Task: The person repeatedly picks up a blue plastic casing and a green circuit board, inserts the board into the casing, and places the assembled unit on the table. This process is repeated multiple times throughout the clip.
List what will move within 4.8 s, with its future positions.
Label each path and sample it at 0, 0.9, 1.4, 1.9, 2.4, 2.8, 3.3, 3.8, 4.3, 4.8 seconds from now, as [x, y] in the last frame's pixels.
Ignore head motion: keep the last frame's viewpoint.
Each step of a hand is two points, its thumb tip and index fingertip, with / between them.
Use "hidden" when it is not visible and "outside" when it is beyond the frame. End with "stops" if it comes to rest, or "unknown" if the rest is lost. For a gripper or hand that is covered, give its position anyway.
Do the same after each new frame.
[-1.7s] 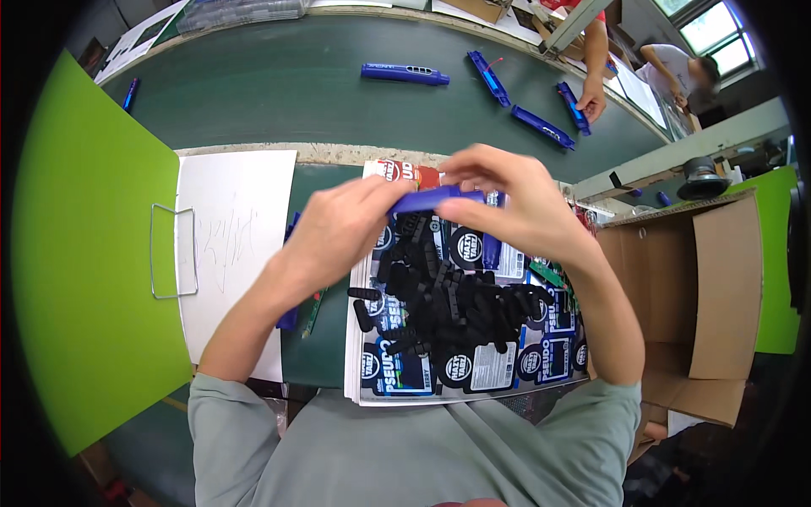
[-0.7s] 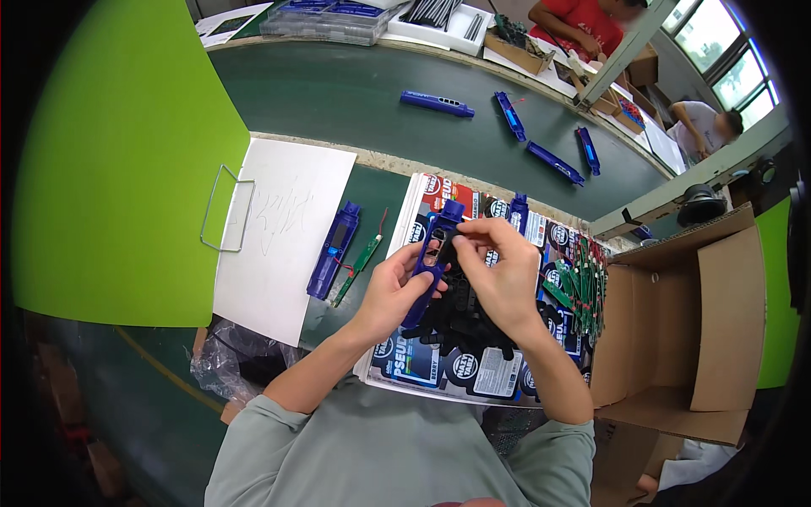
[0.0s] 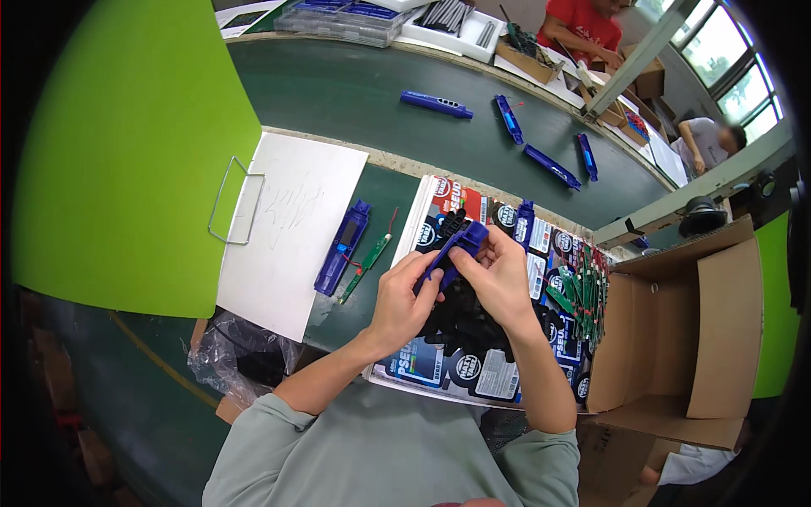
blue casing shell with button window: [450, 256] [306, 273] [318, 274] [323, 276] [343, 352] [384, 343] [407, 257] [412, 280] [421, 256] [502, 266]
blue casing shell with battery: [342, 248] [342, 248] [342, 248] [342, 248] [355, 254] [339, 267] [323, 293] [363, 316] [390, 313] [495, 301]
green circuit board with red wires: [366, 266] [374, 264] [356, 261] [366, 261] [381, 260] [365, 270] [371, 296] [414, 305] [419, 332] [432, 367]
black button insert: hidden [306, 262] [316, 265] [320, 269] [346, 342] [390, 331] [409, 254] hidden hidden hidden
left hand: [440, 271]/[445, 253] [305, 274]/[312, 260] [314, 275]/[321, 260] [319, 281]/[326, 267] [343, 353]/[356, 342] [385, 343]/[400, 333] [412, 273]/[431, 261] [412, 293]/[426, 286] [413, 282]/[424, 287] [475, 285]/[490, 261]
right hand: [454, 250]/[463, 236] [391, 238]/[400, 226] [380, 235]/[377, 226] [382, 219]/[385, 223] [387, 208]/[394, 217] [378, 201]/[383, 204] [397, 247]/[403, 237] [429, 246]/[429, 247] [437, 301]/[436, 291] [467, 310]/[468, 289]

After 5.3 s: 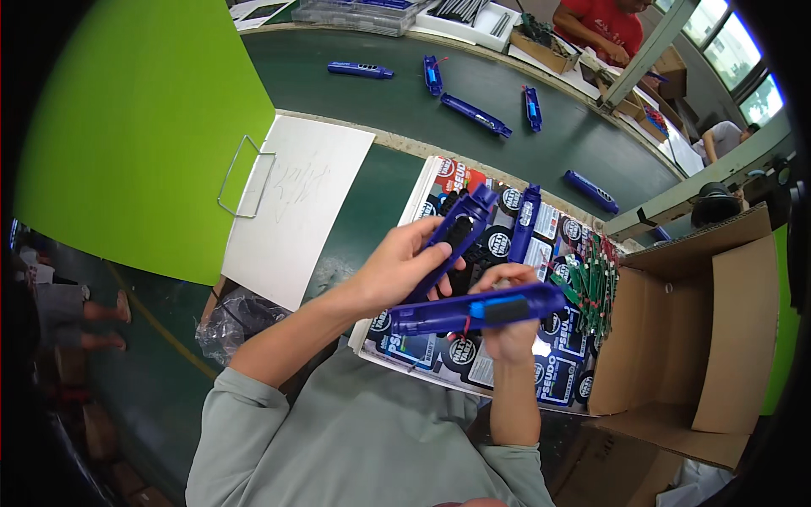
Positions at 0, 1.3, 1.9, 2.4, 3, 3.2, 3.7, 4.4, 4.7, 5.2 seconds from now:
blue casing shell with button window: [456, 237] [471, 274] [476, 279] [477, 276] [477, 282] [469, 272] [473, 284] [467, 142] [500, 89] [496, 96]
blue casing shell with battery: [479, 311] [444, 326] [441, 323] [436, 317] [439, 315] [446, 320] [447, 338] [453, 201] [505, 110] [500, 95]
green circuit board with red wires: hidden [471, 322] [466, 316] [459, 323] [460, 312] [467, 291] [472, 286] [465, 144] [500, 89] [486, 77]
black button insert: [459, 232] [471, 277] [472, 283] [470, 282] [472, 288] [465, 277] hidden hidden hidden hidden
left hand: [450, 247]/[461, 237] [460, 287]/[476, 270] [459, 294]/[475, 274] [458, 293]/[471, 273] [458, 298]/[476, 272] [449, 299]/[468, 271] [459, 306]/[482, 275] [464, 173]/[478, 156] [498, 106]/[509, 96] [491, 115]/[492, 113]
right hand: [504, 285]/[503, 269] [491, 335]/[508, 322] [460, 328]/[492, 315] [452, 339]/[483, 323] [457, 328]/[479, 309] [479, 302]/[488, 284] [475, 286]/[506, 261] [488, 219]/[487, 185] [520, 128]/[516, 110] [514, 112]/[503, 100]

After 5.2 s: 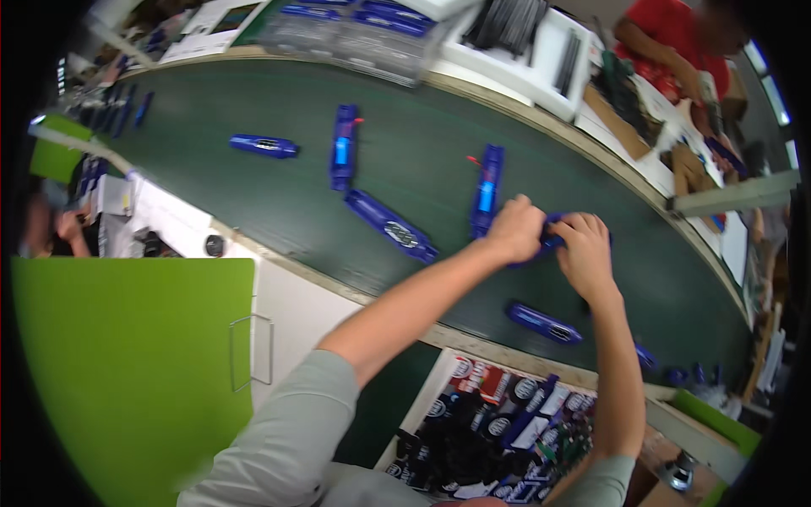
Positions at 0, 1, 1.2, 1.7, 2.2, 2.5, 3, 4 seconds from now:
blue casing shell with button window: [547, 226] [503, 211] [503, 211] [503, 211] [503, 211] [503, 211] [474, 187] [332, 215]
blue casing shell with battery: [553, 241] [524, 222] [524, 222] [524, 222] [524, 222] [524, 222] [488, 206] [352, 236]
green circuit board with red wires: [541, 235] [503, 210] [503, 210] [503, 210] [503, 210] [503, 210] [474, 186] [331, 212]
blue casing shell with button window: [264, 146] [264, 146] [252, 144] [416, 183] [319, 366] [320, 375] stops
blue casing shell with button window: [392, 226] [392, 226] [364, 237] [501, 320] [374, 402] [382, 401] stops
left hand: [534, 235]/[537, 227] [259, 145]/[265, 113] [258, 146]/[261, 131] [402, 195]/[417, 149] [329, 368]/[311, 339] [433, 228]/[441, 204] [447, 194]/[451, 177] [319, 227]/[321, 207]
right hand: [564, 249]/[556, 230] [360, 234]/[369, 207] [376, 255]/[374, 237] [511, 346]/[523, 320] [378, 399]/[377, 392] [443, 331]/[456, 316] [498, 191]/[508, 198] [361, 225]/[383, 218]

